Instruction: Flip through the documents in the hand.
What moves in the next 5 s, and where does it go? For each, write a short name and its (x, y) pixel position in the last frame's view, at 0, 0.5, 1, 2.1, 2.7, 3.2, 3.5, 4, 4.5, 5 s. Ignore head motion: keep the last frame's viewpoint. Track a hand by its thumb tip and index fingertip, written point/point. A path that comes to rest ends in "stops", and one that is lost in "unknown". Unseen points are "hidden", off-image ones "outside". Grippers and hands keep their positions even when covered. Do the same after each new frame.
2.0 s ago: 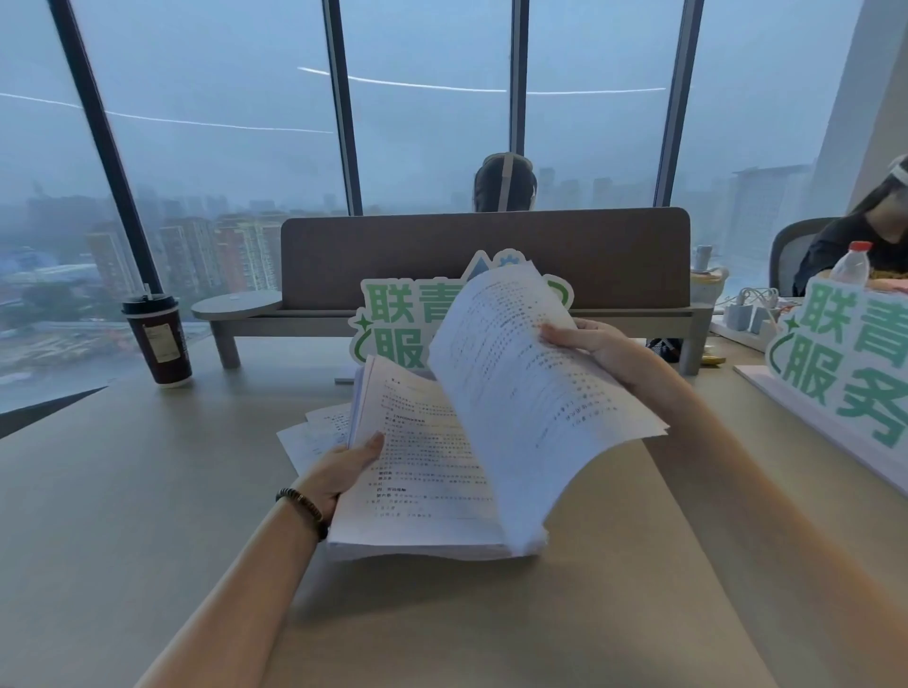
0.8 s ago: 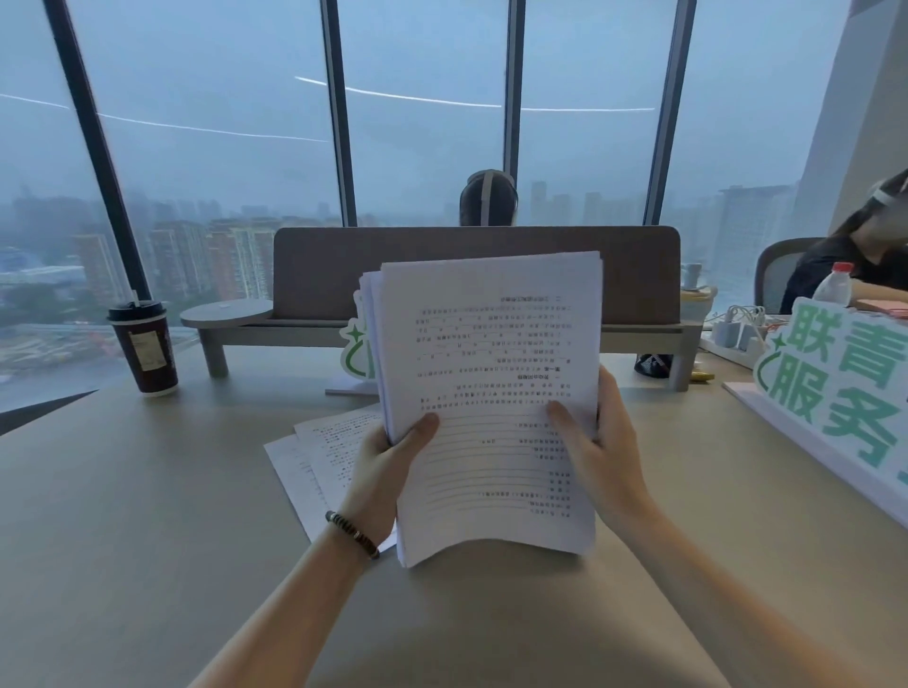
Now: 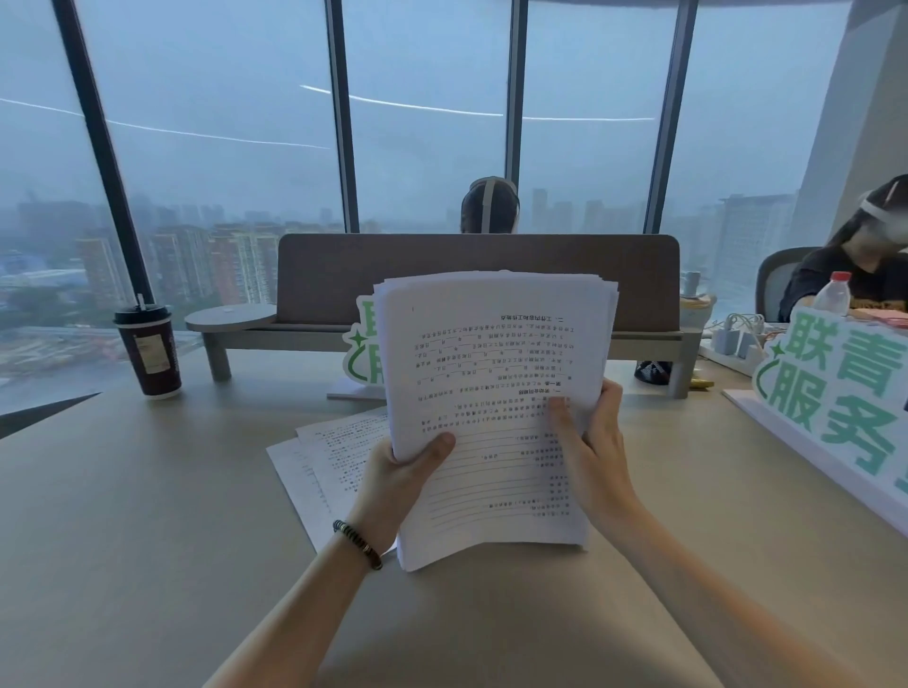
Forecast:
thick stack of printed documents: (494, 414) (466, 443) (373, 465) (406, 480) (454, 484) (485, 439) (492, 383) (488, 395) (481, 396) (479, 402)
few loose printed sheets: (329, 468) (329, 468) (329, 468) (514, 433) (530, 409) (529, 392) hidden hidden hidden hidden
left hand: (452, 440)/(453, 435) (417, 431)/(426, 441) (328, 453)/(333, 468) (363, 469)/(364, 485) (404, 435)/(412, 462) (437, 430)/(444, 435) (441, 401)/(453, 401) (446, 427)/(449, 417) stops
right hand: (555, 399)/(576, 391) (531, 397)/(523, 398) (487, 443)/(497, 431) (510, 450)/(515, 441) (546, 419)/(543, 409) (535, 441)/(537, 425) (556, 400)/(565, 376) (558, 369)/(571, 340) (542, 415)/(551, 400) (536, 411)/(539, 394)

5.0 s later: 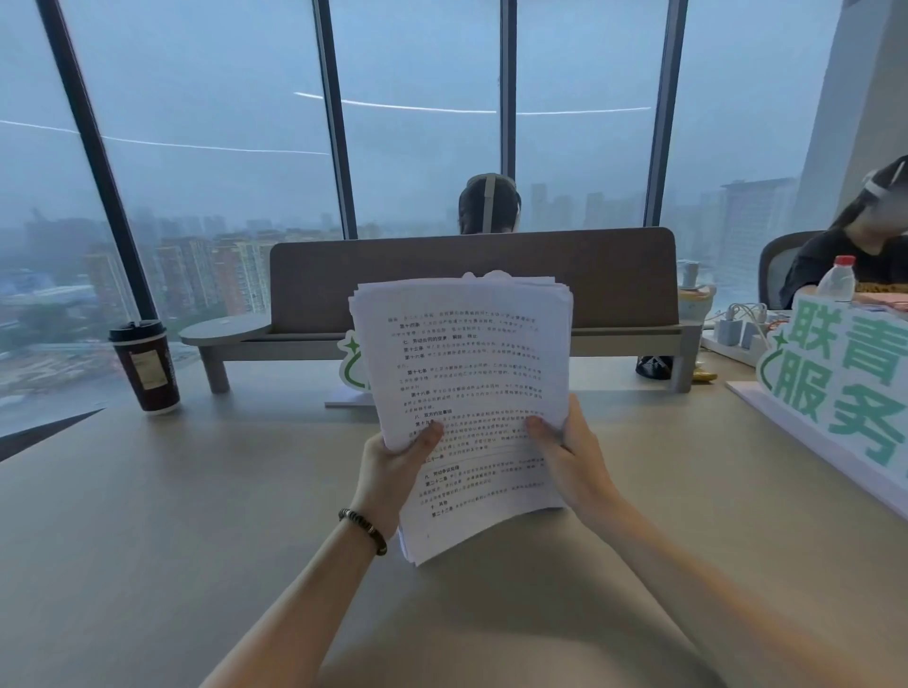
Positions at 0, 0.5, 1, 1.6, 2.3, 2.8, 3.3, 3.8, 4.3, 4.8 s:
thick stack of printed documents: (471, 407) (475, 431) (492, 406) (459, 400) (476, 442) (479, 436) (472, 439) (467, 434) (469, 440) (472, 395)
left hand: (440, 429)/(442, 421) (433, 437)/(444, 438) (412, 393)/(444, 397) (391, 428)/(392, 408) (402, 436)/(400, 423) (399, 422)/(403, 416) (405, 448)/(404, 434) (402, 445)/(401, 430) (401, 439)/(403, 439) (415, 416)/(418, 413)
right hand: (530, 414)/(533, 397) (527, 414)/(519, 405) (538, 415)/(551, 405) (590, 380)/(574, 381) (569, 397)/(578, 391) (547, 401)/(548, 397) (539, 417)/(540, 410) (534, 432)/(535, 425) (536, 436)/(541, 430) (617, 379)/(558, 389)

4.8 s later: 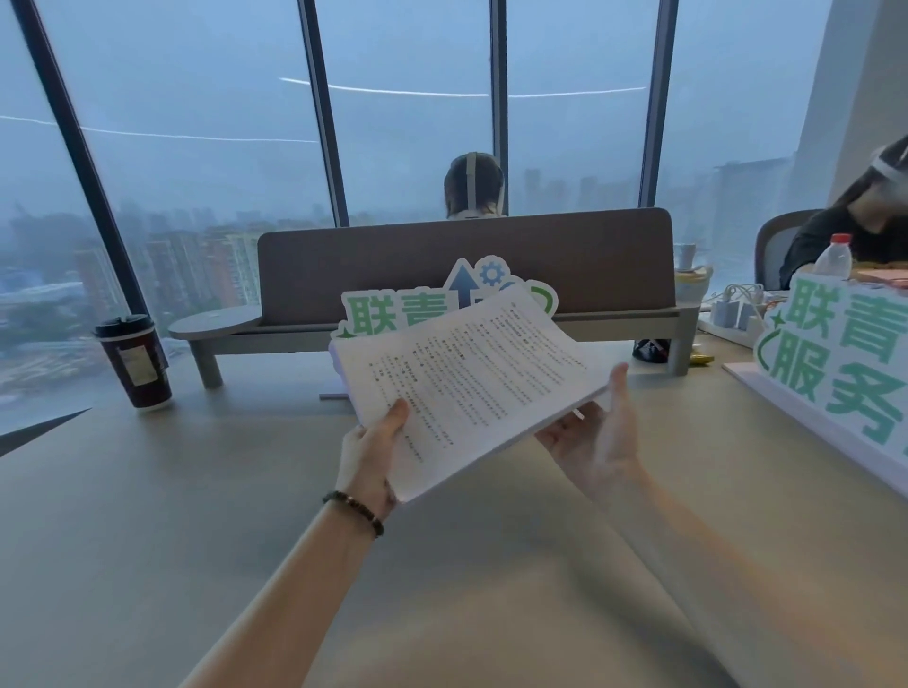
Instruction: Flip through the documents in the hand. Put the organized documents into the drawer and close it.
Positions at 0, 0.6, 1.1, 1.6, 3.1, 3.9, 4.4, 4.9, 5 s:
thick stack of printed documents: (468, 383) (500, 407) (493, 414) (493, 391) (462, 430) (354, 398) (216, 434) (1, 545) outside
left hand: (410, 406)/(413, 403) (365, 364)/(414, 382) (454, 400)/(454, 405) (458, 406)/(461, 400) (402, 403)/(431, 415) (294, 433)/(299, 415) (136, 489)/(119, 474) outside outside
right hand: (615, 363)/(555, 375) (551, 396)/(560, 384) (539, 366)/(546, 354) (533, 379)/(528, 369) (507, 396)/(496, 411) (408, 383)/(392, 392) (285, 404)/(272, 404) (202, 443)/(184, 441) (163, 467)/(135, 468)

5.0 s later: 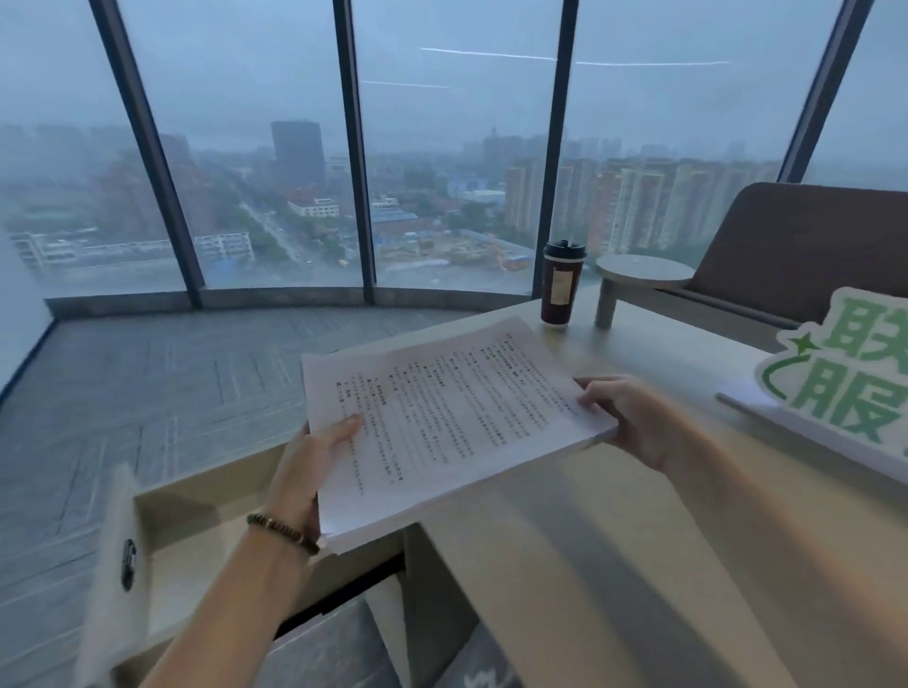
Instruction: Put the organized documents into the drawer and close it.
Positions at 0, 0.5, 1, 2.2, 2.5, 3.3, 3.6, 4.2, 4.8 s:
thick stack of printed documents: (447, 418) (303, 458) (233, 484) (260, 530) (270, 540) (262, 537) stops
light wooden drawer: (213, 553) (213, 553) (213, 553) (213, 553) (213, 553) (213, 553) (147, 466) (224, 490) (285, 468)
left hand: (362, 423)/(365, 405) (202, 465)/(218, 457) (133, 487)/(153, 481) (189, 519)/(182, 536) (205, 514)/(169, 555) (201, 524)/(171, 528) (97, 502)/(113, 488) (130, 555)/(141, 534) (244, 504)/(252, 491)
right hand: (582, 406)/(560, 393) (407, 417)/(406, 417) (327, 440)/(317, 440) (317, 490)/(320, 492) (316, 478)/(323, 490) (302, 461)/(313, 463) (281, 420)/(286, 414) (342, 394)/(347, 401) (351, 393)/(348, 387)

